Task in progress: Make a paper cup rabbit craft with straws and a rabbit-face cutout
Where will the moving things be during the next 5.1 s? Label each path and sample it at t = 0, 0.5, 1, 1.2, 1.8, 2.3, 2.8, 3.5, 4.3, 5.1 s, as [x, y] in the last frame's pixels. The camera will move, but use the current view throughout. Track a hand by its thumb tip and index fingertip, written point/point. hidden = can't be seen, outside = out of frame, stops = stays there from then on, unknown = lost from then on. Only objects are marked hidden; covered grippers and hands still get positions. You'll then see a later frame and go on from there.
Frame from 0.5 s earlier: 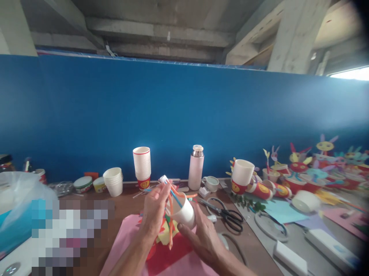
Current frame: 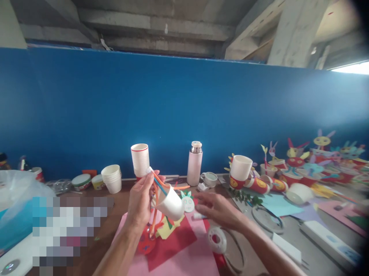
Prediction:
white paper cup with orange and blue straws: [170, 203] [164, 212] [172, 236] [171, 237] [172, 230] [176, 242] [179, 248] [180, 250] [177, 245] [178, 243]
white rabbit-face cutout with green ears: [187, 204] [187, 204] [187, 204] [186, 206] [187, 210] [194, 179] [187, 186] stops
left hand: [154, 175]/[159, 173] [156, 175]/[159, 171] [177, 190]/[181, 194] [178, 191]/[182, 193] [174, 190]/[178, 189] [182, 197]/[184, 203] [187, 201]/[191, 211] [187, 199]/[190, 213] stops
right hand: [198, 207]/[193, 198] [207, 203]/[205, 207] [192, 203]/[195, 203] [192, 205]/[193, 204] [190, 207]/[192, 208] [198, 177]/[201, 181] [189, 184]/[192, 186] [190, 185]/[192, 186] [189, 186]/[188, 190] [184, 192]/[182, 194]

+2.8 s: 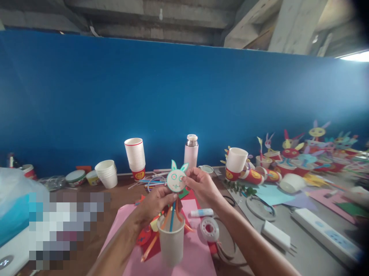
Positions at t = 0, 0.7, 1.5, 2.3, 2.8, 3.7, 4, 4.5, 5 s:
white paper cup with orange and blue straws: [172, 240] [172, 242] [170, 237] [172, 235] [172, 233] [184, 209] [190, 200] [190, 197] [194, 204]
white rabbit-face cutout with green ears: [176, 180] [176, 181] [173, 181] [174, 180] [173, 179] [192, 164] [208, 157] [213, 158] [201, 162]
left hand: [180, 194]/[185, 204] [180, 192]/[184, 205] [177, 188]/[181, 204] [178, 190]/[183, 203] [177, 189]/[180, 201] [170, 189]/[172, 189] [182, 204]/[180, 198] [181, 193]/[178, 195] [185, 197]/[180, 200]
right hand: [183, 177]/[187, 179] [184, 178]/[186, 180] [183, 179]/[182, 184] [178, 185]/[176, 188] [176, 186]/[175, 191] [191, 170]/[190, 176] [200, 164]/[197, 170] [200, 164]/[197, 171] [193, 169]/[194, 178]

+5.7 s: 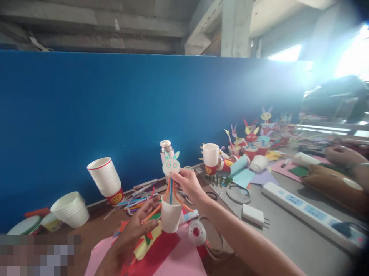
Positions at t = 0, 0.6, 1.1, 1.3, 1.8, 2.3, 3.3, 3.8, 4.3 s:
white paper cup with orange and blue straws: [171, 213] [164, 202] [142, 199] [138, 202] [138, 206] [154, 198] [152, 209] [152, 213] [149, 217]
white rabbit-face cutout with green ears: [171, 167] [176, 161] [165, 160] [161, 164] [158, 168] [167, 158] [146, 178] [144, 186] [145, 191]
left hand: [157, 216]/[160, 197] [177, 221]/[180, 220] [160, 206]/[159, 199] [156, 206]/[156, 200] [155, 207]/[153, 218] [160, 215]/[159, 198] [157, 225]/[150, 195] [155, 226]/[154, 206] [153, 228]/[154, 202]
right hand: [171, 173]/[171, 179] [176, 167]/[173, 171] [163, 166]/[160, 170] [159, 170]/[155, 174] [158, 172]/[154, 179] [166, 164]/[163, 168] [150, 185]/[141, 183] [149, 192]/[139, 192] [145, 198]/[137, 196]

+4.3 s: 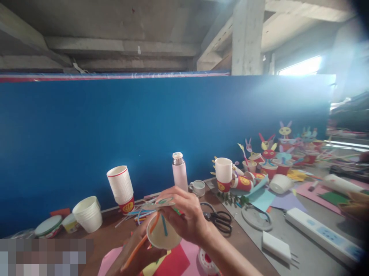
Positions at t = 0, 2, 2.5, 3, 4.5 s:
white paper cup with orange and blue straws: [164, 231] hidden [151, 213] stops
white rabbit-face cutout with green ears: [162, 203] hidden hidden hidden [146, 181]
right hand: [163, 210]/[155, 207] [170, 192]/[165, 192] [167, 203]/[164, 205] [166, 205]/[164, 206] [157, 223]/[161, 188]

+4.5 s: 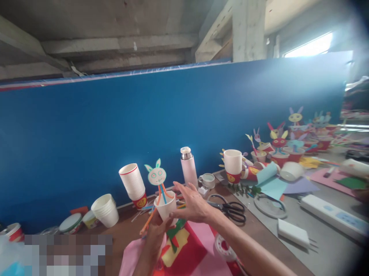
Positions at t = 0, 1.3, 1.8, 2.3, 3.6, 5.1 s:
white paper cup with orange and blue straws: [167, 206] hidden [175, 214] hidden [167, 234] [163, 226]
white rabbit-face cutout with green ears: [157, 176] hidden [164, 178] hidden [154, 199] [138, 198]
left hand: [175, 213]/[169, 201] [171, 216]/[171, 210] [146, 209]/[146, 204] [150, 206]/[152, 204] [165, 212]/[166, 208] [155, 207]/[157, 205]

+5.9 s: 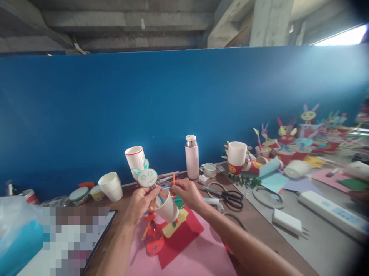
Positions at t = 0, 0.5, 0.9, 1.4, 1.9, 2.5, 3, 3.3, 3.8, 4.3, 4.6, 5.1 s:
white paper cup with orange and blue straws: [166, 206] [165, 209] [165, 209] [165, 210] [165, 212] [163, 213] [163, 213] [163, 214] [165, 216] [168, 214] [170, 216] [172, 214]
white rabbit-face cutout with green ears: [147, 177] [149, 177] [149, 177] [145, 177] [150, 177] [153, 177] [153, 177] [152, 177] [155, 179] [158, 178] [161, 178] [162, 177]
left hand: [161, 188]/[164, 188] [163, 188]/[165, 189] [161, 189]/[164, 188] [159, 188]/[162, 189] [163, 190]/[166, 189] [162, 190]/[166, 188] [163, 190]/[166, 188] [162, 190]/[165, 190] [164, 190]/[169, 190] [166, 191]/[171, 187] [169, 190]/[174, 189] [170, 190]/[175, 187]
right hand: [173, 187]/[170, 193] [170, 191]/[168, 198] [171, 190]/[168, 190] [175, 189]/[168, 188] [172, 191]/[165, 189] [170, 193]/[166, 193] [170, 193]/[165, 193] [170, 193]/[164, 194] [170, 193]/[165, 196] [170, 193]/[171, 200] stops

